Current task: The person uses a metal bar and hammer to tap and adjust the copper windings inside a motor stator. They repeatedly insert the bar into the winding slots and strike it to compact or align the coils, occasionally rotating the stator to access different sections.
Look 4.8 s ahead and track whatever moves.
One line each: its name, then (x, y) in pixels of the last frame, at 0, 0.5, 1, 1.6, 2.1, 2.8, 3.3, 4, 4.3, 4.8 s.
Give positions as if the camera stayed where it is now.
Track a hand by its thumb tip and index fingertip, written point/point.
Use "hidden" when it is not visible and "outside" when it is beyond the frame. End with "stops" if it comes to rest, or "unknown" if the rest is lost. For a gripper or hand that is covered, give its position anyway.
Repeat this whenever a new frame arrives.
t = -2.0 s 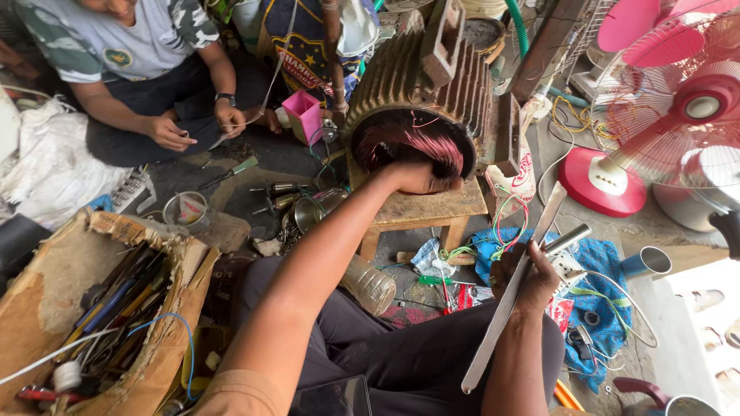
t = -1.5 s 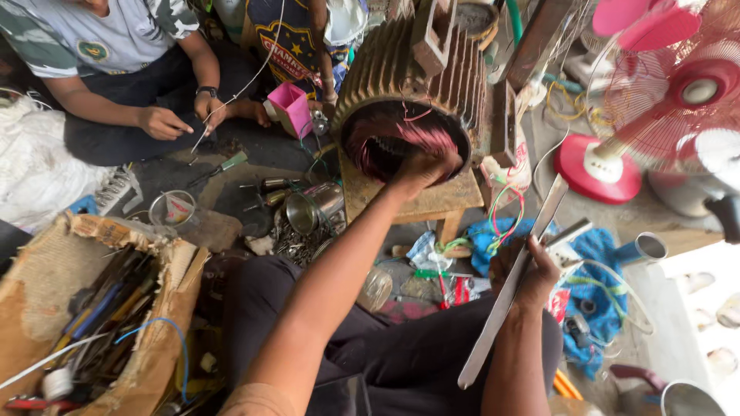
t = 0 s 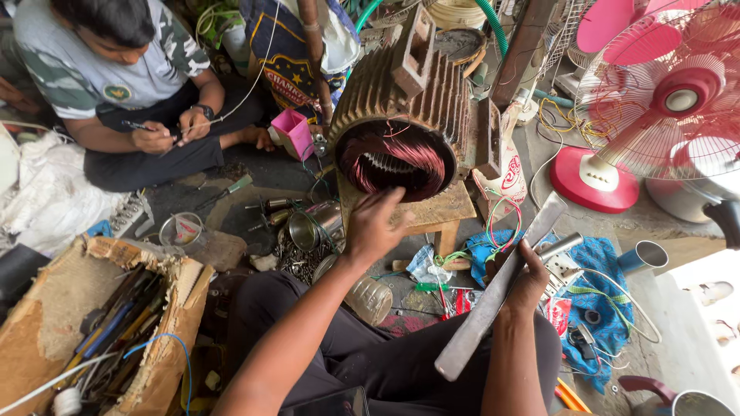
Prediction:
ribbed motor stator with copper windings: (401, 120) (396, 114) (408, 117) (403, 118) (396, 120) (372, 125) (384, 122) (385, 116) (382, 120) (372, 115)
long flat metal bar: (501, 287) (493, 283) (493, 282) (486, 278) (477, 234) (446, 187) (479, 249) (467, 263) (467, 261) (424, 276)
short shiny steel rod: (550, 251) (542, 248) (541, 248) (533, 246) (528, 186) (491, 129) (524, 198) (511, 220) (512, 222) (462, 226)
left hand: (412, 210)/(394, 187) (361, 148)/(326, 118) (393, 146)/(427, 82) (389, 149)/(420, 84) (419, 116)/(405, 76) (366, 83)/(336, 73) (371, 76)/(349, 69) (368, 67)/(344, 65) (366, 72)/(344, 68) (396, 303)/(405, 295)
right hand: (524, 241)/(516, 254) (518, 239)/(508, 244) (516, 238)/(508, 244) (511, 236)/(506, 246) (511, 175)/(493, 170) (465, 125)/(460, 132) (493, 195)/(494, 192) (485, 212)/(478, 219) (487, 211)/(481, 216) (430, 233)/(433, 236)

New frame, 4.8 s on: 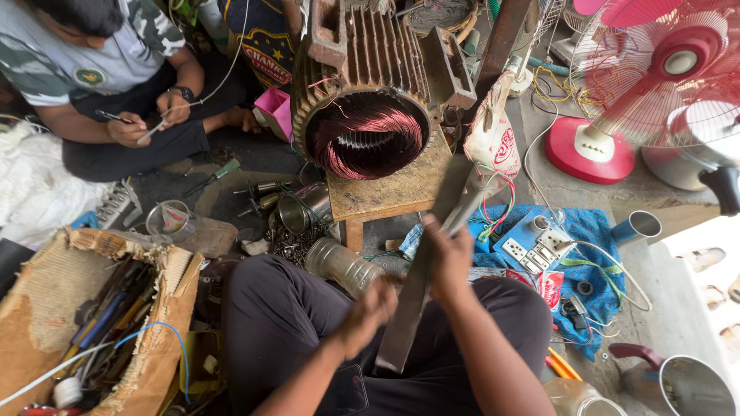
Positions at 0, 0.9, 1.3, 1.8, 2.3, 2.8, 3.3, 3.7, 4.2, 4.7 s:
long flat metal bar: (424, 263) (382, 204) (386, 206) (387, 199) (383, 211) (382, 205) (384, 217) (382, 231) (397, 243) (425, 275)
short shiny steel rod: (462, 213) (441, 186) (478, 180) (404, 178) (405, 177) (397, 177) (412, 174) (425, 173) (456, 190) (443, 221)
left hand: (396, 292)/(405, 283) (378, 204)/(386, 215) (386, 205)/(394, 215) (388, 200)/(395, 208) (380, 208)/(389, 208) (379, 210)/(389, 219) (382, 220)/(389, 230) (381, 239)/(392, 244) (399, 257)/(406, 269) (432, 315)/(438, 314)
right hand: (431, 220)/(433, 224) (440, 207)/(447, 207) (469, 198)/(477, 197) (417, 200)/(415, 178) (414, 192)/(414, 172) (414, 202)/(411, 182) (419, 197)/(418, 175) (427, 193)/(431, 170) (451, 204)/(463, 189) (418, 247)/(438, 255)

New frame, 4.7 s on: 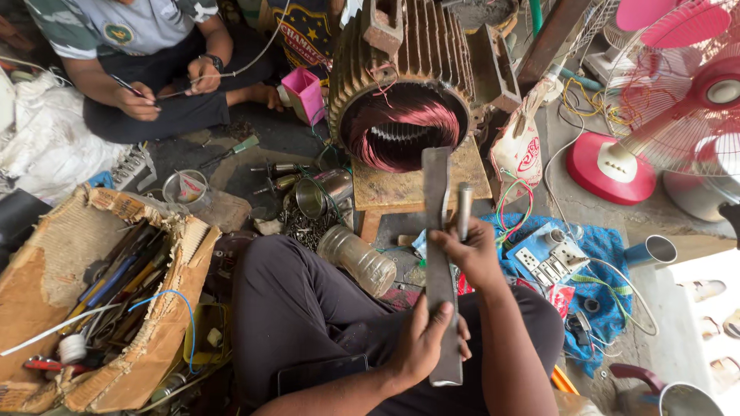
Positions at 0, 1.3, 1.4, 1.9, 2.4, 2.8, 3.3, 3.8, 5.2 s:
long flat metal bar: (441, 266) (539, 241) (540, 242) (546, 245) (544, 240) (540, 243) (512, 237) (448, 250) (432, 278)
short shiny steel rod: (464, 215) (588, 210) (589, 212) (600, 217) (599, 211) (592, 215) (559, 224) (492, 218) (457, 256)
left hand: (446, 305)/(451, 306) (460, 205)/(423, 144) (464, 198)/(421, 138) (467, 174)/(415, 127) (462, 181)/(418, 131) (461, 185)/(416, 126) (459, 192)/(436, 137) (426, 206)/(416, 151) (410, 132)/(399, 99)
right hand: (435, 237)/(455, 248) (553, 207)/(558, 221) (554, 207)/(560, 220) (561, 211)/(565, 224) (559, 206)/(560, 215) (556, 209)/(559, 222) (532, 214)/(532, 219) (475, 223)/(480, 226) (418, 143)/(445, 70)

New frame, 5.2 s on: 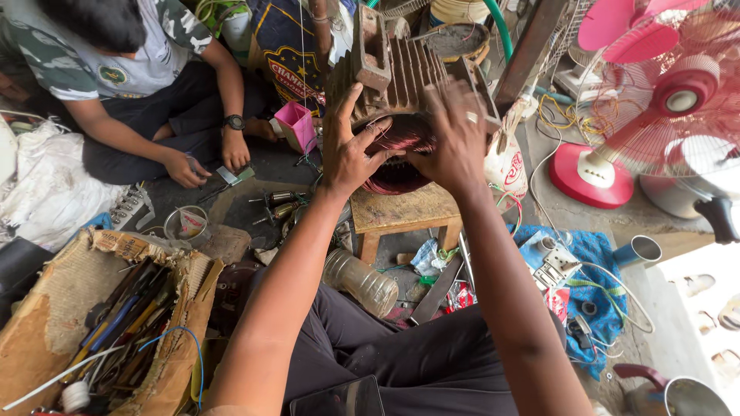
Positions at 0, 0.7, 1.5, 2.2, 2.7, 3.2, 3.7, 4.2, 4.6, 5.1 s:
ribbed motor stator with copper windings: (399, 109) (393, 103) (393, 104) (402, 119) (407, 119) (408, 123) (408, 120) (413, 118) (414, 119) (401, 109)
left hand: (403, 149)/(389, 119) (395, 147)/(370, 104) (380, 168)/(321, 157) (381, 204)/(350, 170) (438, 195)/(396, 173) (442, 189)/(400, 175) (440, 191)/(398, 184) (435, 191)/(399, 180) (387, 194)/(377, 158) (322, 104)/(316, 101)
right hand: (410, 158)/(430, 89) (411, 147)/(423, 82) (425, 143)/(452, 91) (474, 124)/(487, 86) (500, 106)/(456, 105) (501, 102)/(472, 92) (509, 103)/(472, 91) (511, 110)/(484, 94) (490, 146)/(468, 146) (390, 211)/(404, 182)

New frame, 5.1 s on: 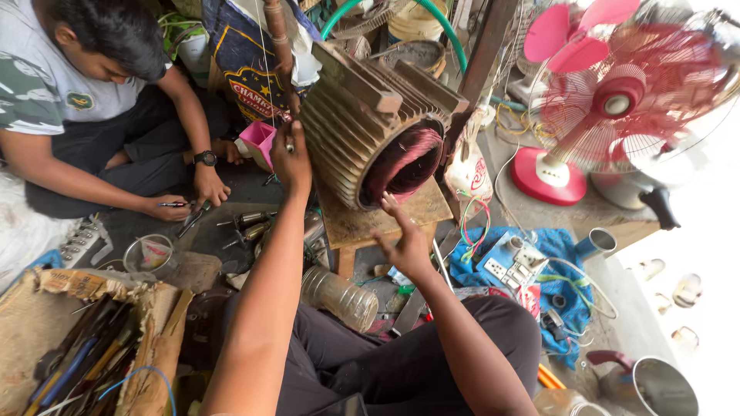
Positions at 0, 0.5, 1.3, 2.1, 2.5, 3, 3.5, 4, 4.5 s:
ribbed motor stator with copper windings: (376, 129) (381, 120) (403, 129) (397, 120) (397, 125) (396, 130) (393, 128) (398, 128) (392, 128)
left hand: (297, 128)/(291, 124) (383, 170)/(330, 134) (398, 160)/(363, 118) (385, 145)/(359, 95) (381, 176)/(319, 141) (377, 174)/(319, 155) (379, 174)/(325, 171) (382, 178)/(329, 172) (374, 180)/(322, 175)
right hand: (371, 231)/(383, 202) (375, 224)/(397, 179) (403, 172)/(447, 113) (407, 148)/(419, 92) (411, 227)/(427, 178) (435, 218)/(438, 212) (400, 255)/(407, 254) (418, 261)/(420, 261) (487, 264)/(489, 253)

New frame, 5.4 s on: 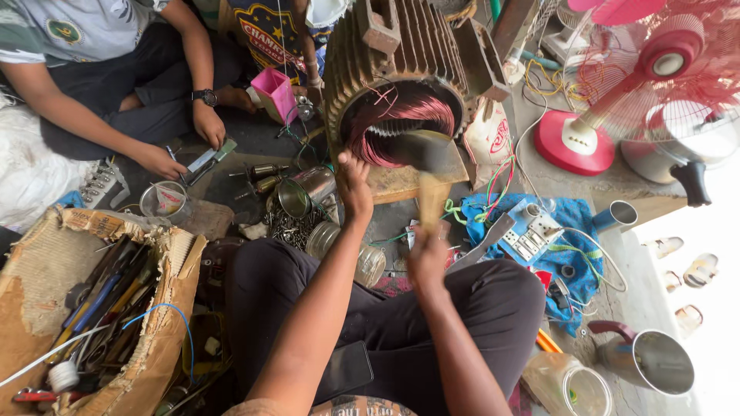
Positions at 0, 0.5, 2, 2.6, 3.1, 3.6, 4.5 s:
wooden-handled mallet: (430, 185) (406, 192) (416, 178) (412, 174) (416, 212) (439, 175) (404, 203)
left hand: (341, 160)/(355, 147) (341, 165)/(350, 155) (366, 172)/(387, 159) (369, 139)/(340, 125) (373, 140)/(356, 124) (373, 134)/(357, 120) (382, 95)/(388, 95)
right hand: (425, 228)/(432, 225) (402, 233)/(405, 232) (448, 228)/(431, 196) (462, 215)/(441, 190) (471, 219)/(450, 209) (492, 210)/(467, 185) (417, 195)/(408, 204)

